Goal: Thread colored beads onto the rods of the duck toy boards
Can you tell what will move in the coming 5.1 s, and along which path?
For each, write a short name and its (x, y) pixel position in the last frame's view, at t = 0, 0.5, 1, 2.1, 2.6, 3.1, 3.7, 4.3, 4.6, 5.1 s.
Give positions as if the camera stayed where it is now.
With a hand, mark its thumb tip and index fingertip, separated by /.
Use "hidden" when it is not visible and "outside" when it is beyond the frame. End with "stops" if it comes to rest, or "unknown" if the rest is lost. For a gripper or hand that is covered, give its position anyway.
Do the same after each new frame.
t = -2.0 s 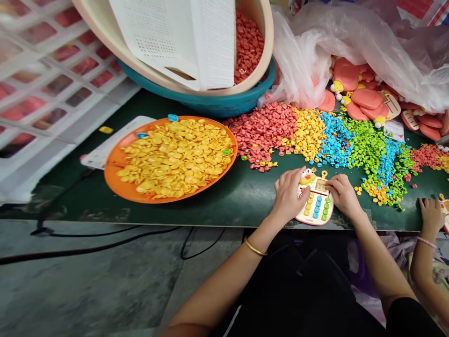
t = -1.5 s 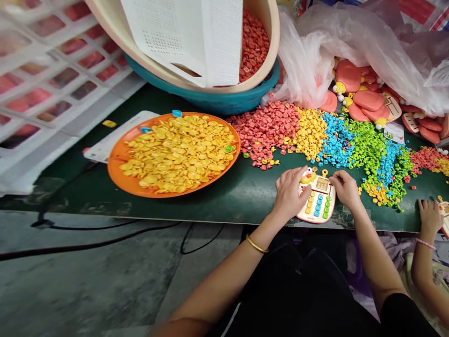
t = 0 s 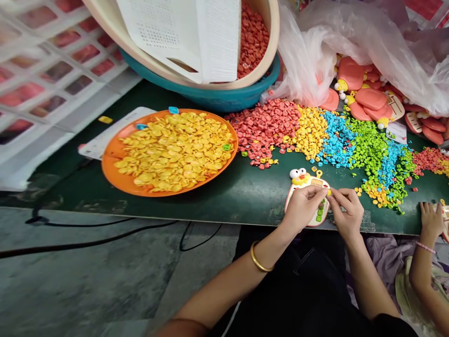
duck toy board: (350, 74) (350, 74) (350, 74) (350, 74) (350, 74) (355, 79) (295, 213) (306, 202) stops
left hand: (330, 189)/(330, 195) (309, 182)/(304, 171) (309, 186)/(298, 173) (304, 196)/(307, 190) (304, 195)/(307, 194) (300, 193)/(304, 195) (293, 195)/(277, 174) (306, 215)/(311, 195) (307, 215)/(312, 196) (307, 213)/(306, 183)

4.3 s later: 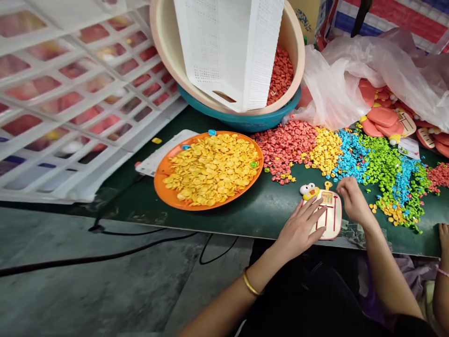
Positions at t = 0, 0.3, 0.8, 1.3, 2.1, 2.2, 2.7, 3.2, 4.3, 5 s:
left hand: (324, 228)/(328, 208) (325, 227)/(329, 209) (326, 225)/(324, 196) (324, 227)/(324, 203) (325, 222)/(322, 209) (324, 223)/(328, 209) (324, 220)/(319, 208) (293, 171)/(297, 161) (328, 217)/(340, 206) (318, 212)/(323, 205)
right hand: (339, 185)/(333, 190) (338, 193)/(333, 194) (328, 197)/(318, 199) (322, 171)/(318, 172) (305, 167)/(302, 166) (303, 160)/(299, 162) (343, 197)/(337, 197) (305, 160)/(297, 159) (341, 196)/(334, 195) (326, 172)/(323, 172)

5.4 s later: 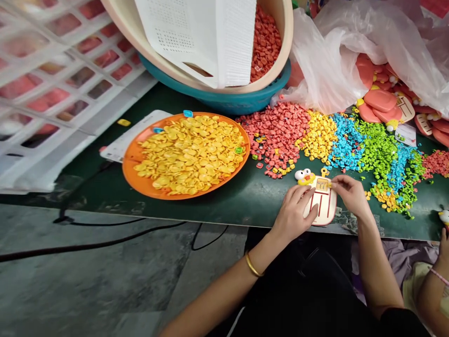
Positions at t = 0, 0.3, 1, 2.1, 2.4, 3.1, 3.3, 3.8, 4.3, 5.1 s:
left hand: (315, 205)/(317, 191) (312, 201)/(308, 194) (314, 202)/(309, 195) (321, 211)/(312, 209) (321, 211)/(323, 197) (320, 209)/(322, 200) (320, 209)/(314, 207) (319, 209)/(326, 196) (318, 205)/(313, 193) (318, 206)/(326, 193)
right hand: (332, 181)/(329, 181) (334, 188)/(325, 185) (324, 191)/(318, 192) (329, 195)/(321, 198) (323, 159)/(319, 162) (331, 192)/(326, 188) (328, 192)/(318, 189) (332, 179)/(328, 179) (321, 175)/(313, 172) (331, 187)/(324, 190)

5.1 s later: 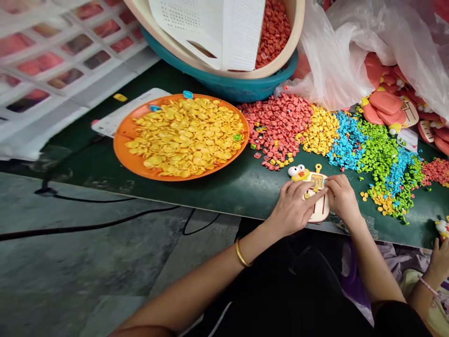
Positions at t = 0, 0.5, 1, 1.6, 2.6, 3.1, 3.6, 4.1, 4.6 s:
duck toy board: (314, 197) (314, 196) (316, 198) (317, 197) (319, 195) (317, 194) (317, 194) (323, 192) (324, 192)
left hand: (313, 203)/(323, 191) (311, 201)/(314, 187) (314, 203)/(326, 195) (321, 209)/(327, 196) (323, 206)/(333, 194) (323, 204)/(329, 191) (324, 204)/(324, 187) (330, 202)/(338, 190) (334, 194)/(335, 187)
right hand: (328, 185)/(321, 188) (331, 163)/(327, 162) (331, 186)/(325, 184) (334, 167)/(326, 167) (347, 168)/(342, 166) (331, 180)/(330, 182) (327, 186)/(323, 188) (341, 180)/(335, 175) (339, 183)/(331, 178)

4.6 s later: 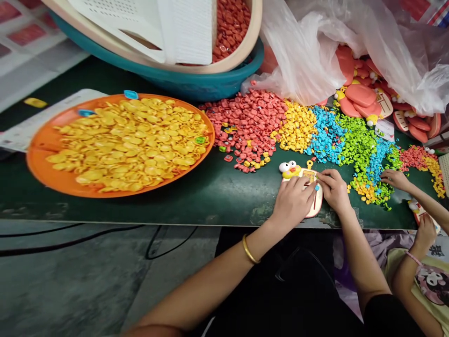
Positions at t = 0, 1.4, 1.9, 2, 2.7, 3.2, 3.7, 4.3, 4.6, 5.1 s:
left hand: (316, 192)/(317, 185) (319, 201)/(325, 180) (321, 203)/(318, 185) (320, 204)/(318, 185) (321, 200)/(321, 186) (322, 205)/(322, 176) (323, 206)/(326, 183) (325, 211)/(323, 191) (326, 195)/(326, 191) (333, 198)/(326, 212)
right hand: (320, 180)/(312, 176) (336, 170)/(334, 169) (323, 179)/(319, 177) (321, 176)/(318, 178) (343, 171)/(338, 171) (329, 173)/(323, 173) (324, 175)/(321, 176) (350, 188)/(344, 184) (350, 185)/(345, 184) (331, 205)/(327, 200)

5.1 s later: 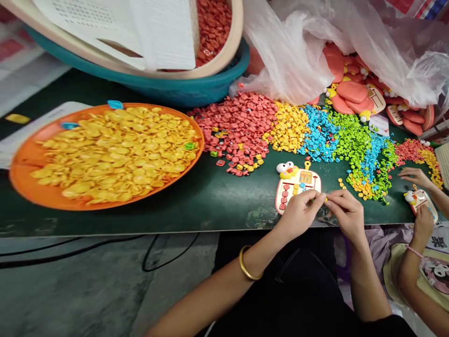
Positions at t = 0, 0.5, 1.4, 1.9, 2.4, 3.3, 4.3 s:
duck toy board: (362, 106) (362, 106) (362, 106) (356, 107) (350, 182) (289, 203) (288, 200)
left hand: (327, 196)/(322, 210) (293, 181)/(282, 163) (291, 199)/(295, 190) (287, 194)/(291, 191) (318, 223)/(308, 187) (288, 220)/(297, 200) (286, 215)/(286, 186)
right hand: (326, 203)/(321, 199) (315, 179)/(311, 178) (402, 201)/(394, 205) (358, 106)/(360, 106) (352, 158)/(352, 161) (266, 161)/(262, 161) (292, 189)/(277, 190)

